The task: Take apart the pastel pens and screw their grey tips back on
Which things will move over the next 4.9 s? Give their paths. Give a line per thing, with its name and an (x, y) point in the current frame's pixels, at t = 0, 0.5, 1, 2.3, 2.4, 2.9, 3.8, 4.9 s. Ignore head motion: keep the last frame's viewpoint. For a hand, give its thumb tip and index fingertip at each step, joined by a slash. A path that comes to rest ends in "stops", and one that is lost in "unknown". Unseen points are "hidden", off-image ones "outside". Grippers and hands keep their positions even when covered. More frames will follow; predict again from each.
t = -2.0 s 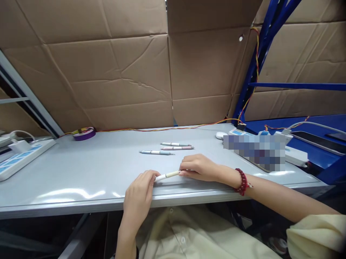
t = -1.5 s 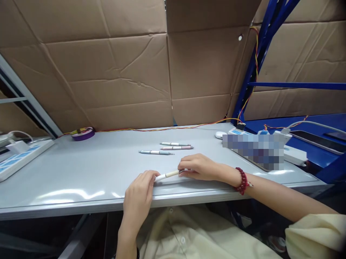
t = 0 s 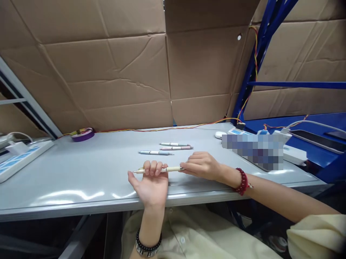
cream pen: (158, 170) (156, 176) (155, 177) (168, 147) (174, 137) (176, 144) (173, 146) (173, 146)
pastel blue pen: (156, 153) (156, 153) (156, 153) (156, 153) (156, 153) (156, 153) (159, 162) hidden
grey pen tip: (182, 168) (178, 175) (178, 178) (187, 144) (192, 137) (191, 145) hidden hidden
left hand: (131, 169)/(147, 175) (130, 171)/(140, 182) (129, 171)/(141, 183) (150, 158)/(150, 150) (162, 157)/(153, 142) (155, 162)/(153, 150) (150, 164)/(154, 164) (173, 168)/(175, 158)
right hand: (181, 171)/(183, 170) (187, 161)/(183, 159) (182, 178)/(180, 174) (187, 142)/(186, 153) (191, 137)/(190, 147) (190, 143)/(193, 149) (187, 161)/(186, 161) (172, 165)/(165, 141)

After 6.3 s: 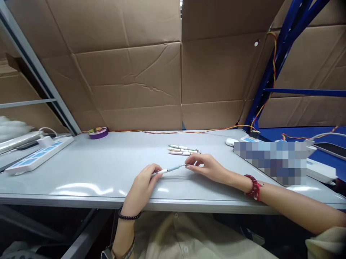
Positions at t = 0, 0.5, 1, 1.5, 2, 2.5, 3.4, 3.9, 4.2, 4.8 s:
pastel blue pen: (168, 170) (173, 173) (174, 175) (175, 177) (174, 178) (174, 178) (174, 177) (171, 179) (164, 177) (161, 178)
grey pen tip: (186, 165) (188, 165) (190, 169) (190, 170) (191, 171) (191, 170) (190, 168) (189, 172) (187, 174) (183, 181)
left hand: (162, 172)/(163, 175) (168, 174)/(171, 178) (167, 175)/(170, 182) (167, 175)/(168, 185) (167, 176)/(168, 186) (167, 176)/(168, 186) (170, 181)/(172, 177) (169, 182)/(170, 180) (159, 172)/(154, 170) (134, 169)/(143, 182)
right hand: (188, 167)/(186, 167) (189, 166)/(187, 166) (192, 171)/(190, 172) (188, 172)/(188, 173) (191, 173)/(190, 174) (190, 175)/(188, 169) (188, 163)/(201, 175) (187, 173)/(189, 176) (187, 176)/(189, 181) (185, 186)/(187, 185)

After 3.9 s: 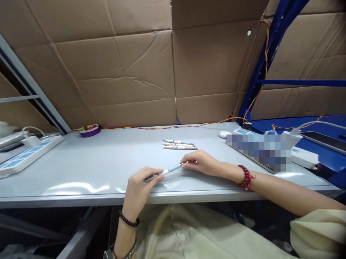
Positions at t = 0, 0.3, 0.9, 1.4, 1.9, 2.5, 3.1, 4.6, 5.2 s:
pastel blue pen: (164, 173) (156, 171) (153, 172) (153, 176) (152, 174) (153, 174) (152, 174) (176, 150) (171, 143)
grey pen tip: (182, 165) (180, 167) (177, 174) (175, 174) (175, 174) (175, 173) (175, 173) hidden hidden
left hand: (163, 176)/(164, 174) (152, 167)/(148, 165) (127, 165)/(137, 177) (128, 171)/(135, 183) (126, 172)/(135, 183) (126, 171)/(135, 183) (127, 171)/(135, 182) (164, 158)/(165, 149) (172, 139)/(171, 134)
right hand: (181, 166)/(183, 169) (180, 169)/(183, 174) (179, 178)/(181, 178) (181, 176)/(180, 178) (181, 176)/(178, 177) (181, 176)/(179, 177) (181, 176)/(178, 177) (187, 148)/(187, 137) (173, 138)/(172, 133)

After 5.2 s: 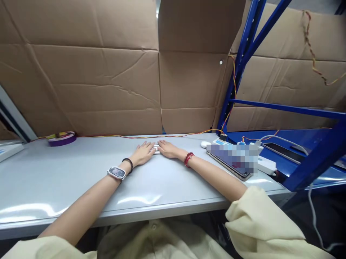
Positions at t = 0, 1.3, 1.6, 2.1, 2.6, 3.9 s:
left hand: (156, 149)/(155, 144) (163, 159)/(163, 159) (162, 154)/(165, 159) (161, 157)/(163, 157) (162, 158)/(166, 156) (159, 154)/(166, 150)
right hand: (157, 148)/(157, 142) (162, 152)/(163, 159) (164, 148)/(166, 156) (165, 151)/(168, 160) (165, 153)/(168, 160) (166, 149)/(170, 151)

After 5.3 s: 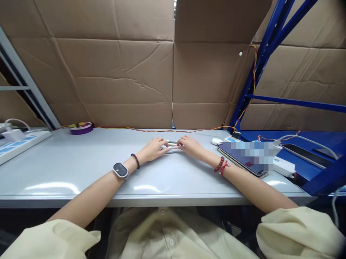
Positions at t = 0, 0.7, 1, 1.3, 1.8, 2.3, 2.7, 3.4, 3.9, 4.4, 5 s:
pastel pink pen: (171, 145) (170, 144) (170, 145) (170, 145) (168, 145) (170, 145) (171, 144) (163, 142) (162, 143) (160, 146) (163, 151)
grey pen tip: hidden hidden hidden (180, 145) (177, 144) (178, 144) (179, 144) (192, 137) (192, 145) (192, 146) hidden
left hand: (170, 149)/(168, 149) (171, 145)/(170, 147) (170, 144)/(168, 150) (170, 145)/(168, 150) (169, 145)/(166, 151) (172, 147)/(169, 149) (171, 144)/(176, 143) (167, 141)/(171, 140) (168, 143)/(171, 142) (166, 148)/(163, 149) (164, 153)/(165, 151)
right hand: (178, 146)/(178, 148) (177, 143)/(179, 147) (177, 142)/(181, 149) (178, 141)/(182, 150) (176, 145)/(178, 150) (177, 145)/(178, 146) (178, 139)/(180, 147) (193, 139)/(191, 140) (196, 147)/(190, 148) (195, 146)/(190, 147) (178, 144)/(178, 146)

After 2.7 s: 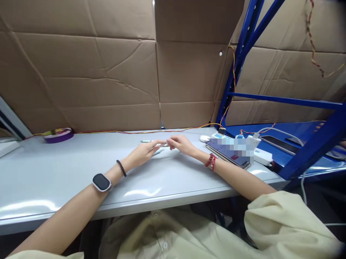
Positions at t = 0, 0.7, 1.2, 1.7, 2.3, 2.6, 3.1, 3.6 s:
cream pen: hidden (160, 145) (160, 145) (160, 145) (156, 145) (157, 138) (154, 146) (153, 146)
pastel pink pen: (159, 145) (151, 144) (150, 146) (149, 149) (152, 153) stops
grey pen tip: (168, 145) (181, 137) (182, 145) (182, 145) hidden hidden hidden hidden
grey pen tip: hidden (168, 145) (168, 145) (168, 145) (167, 145) (168, 136) (165, 145) (164, 145)
left hand: (159, 146)/(165, 144) (155, 143)/(160, 141) (156, 145)/(160, 143) (155, 150)/(153, 152) (153, 155)/(155, 153) (156, 150)/(157, 140) (157, 147)/(157, 148) (159, 148)/(157, 149)
right hand: (167, 140)/(169, 148) (182, 138)/(180, 139) (186, 147)/(180, 148) (185, 145)/(180, 147) (167, 144)/(168, 147) (168, 136)/(167, 137) (165, 144)/(169, 149) (163, 146)/(164, 145)

